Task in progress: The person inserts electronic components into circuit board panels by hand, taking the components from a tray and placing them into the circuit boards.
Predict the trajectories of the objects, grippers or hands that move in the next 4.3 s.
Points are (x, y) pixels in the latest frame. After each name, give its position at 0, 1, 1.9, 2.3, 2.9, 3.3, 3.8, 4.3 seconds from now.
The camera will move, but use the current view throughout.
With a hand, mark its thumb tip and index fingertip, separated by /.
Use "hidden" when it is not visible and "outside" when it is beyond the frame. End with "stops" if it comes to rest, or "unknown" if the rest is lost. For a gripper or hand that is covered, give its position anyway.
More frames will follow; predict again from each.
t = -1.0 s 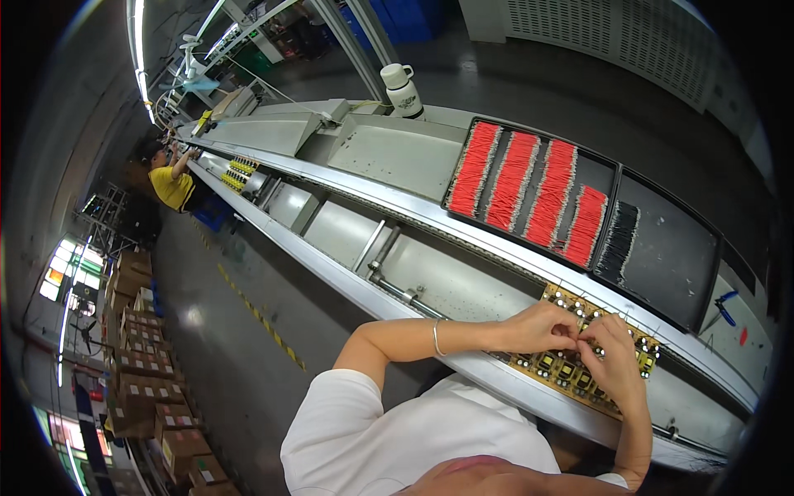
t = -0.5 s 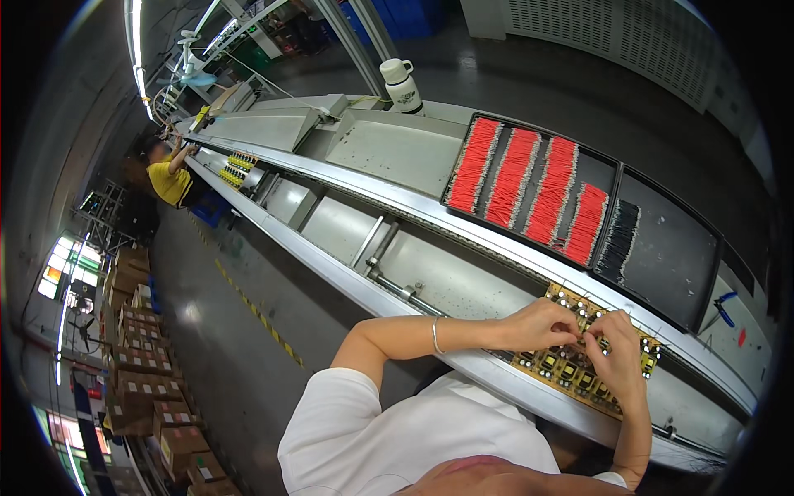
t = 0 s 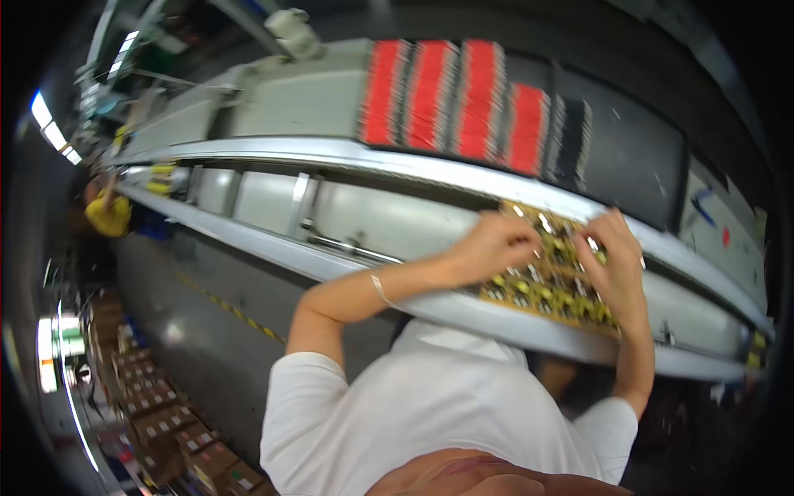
short black wire: hidden hidden hidden hidden (571, 206) (562, 263) (561, 263) hidden
left hand: (532, 252)/(533, 251) (524, 251)/(528, 245) (529, 261)/(535, 256) (530, 269)/(542, 264) (533, 264)/(546, 255) (530, 252)/(542, 243) (528, 252)/(539, 244) unknown
right hand: (580, 243)/(584, 242) (567, 261)/(571, 260) (573, 260)/(578, 252) (572, 175)/(571, 166) (588, 206)/(588, 201) (571, 267)/(573, 264) (569, 267)/(571, 264) (578, 260)/(581, 255)

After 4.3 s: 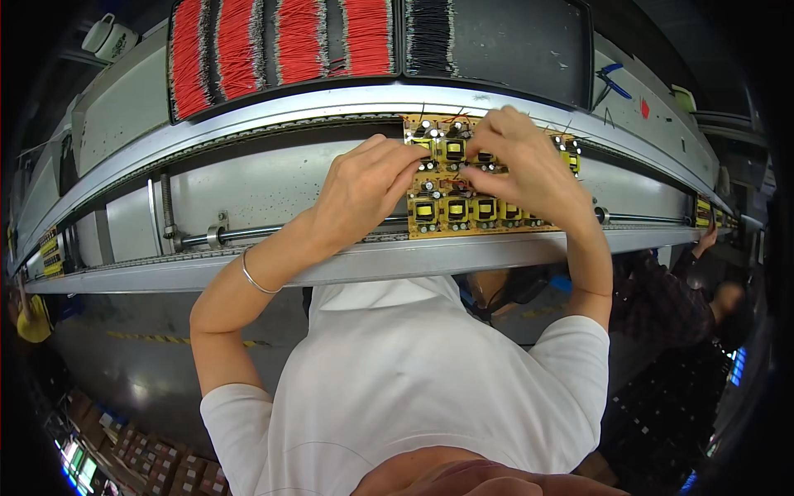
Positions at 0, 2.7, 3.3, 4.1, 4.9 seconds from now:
short red wire: hidden hidden hidden (406, 100) (468, 163)
right hand: (479, 162)/(482, 155) (522, 174)/(530, 174) (526, 173)/(531, 170) (417, 54)/(414, 48) (520, 167)/(523, 160)

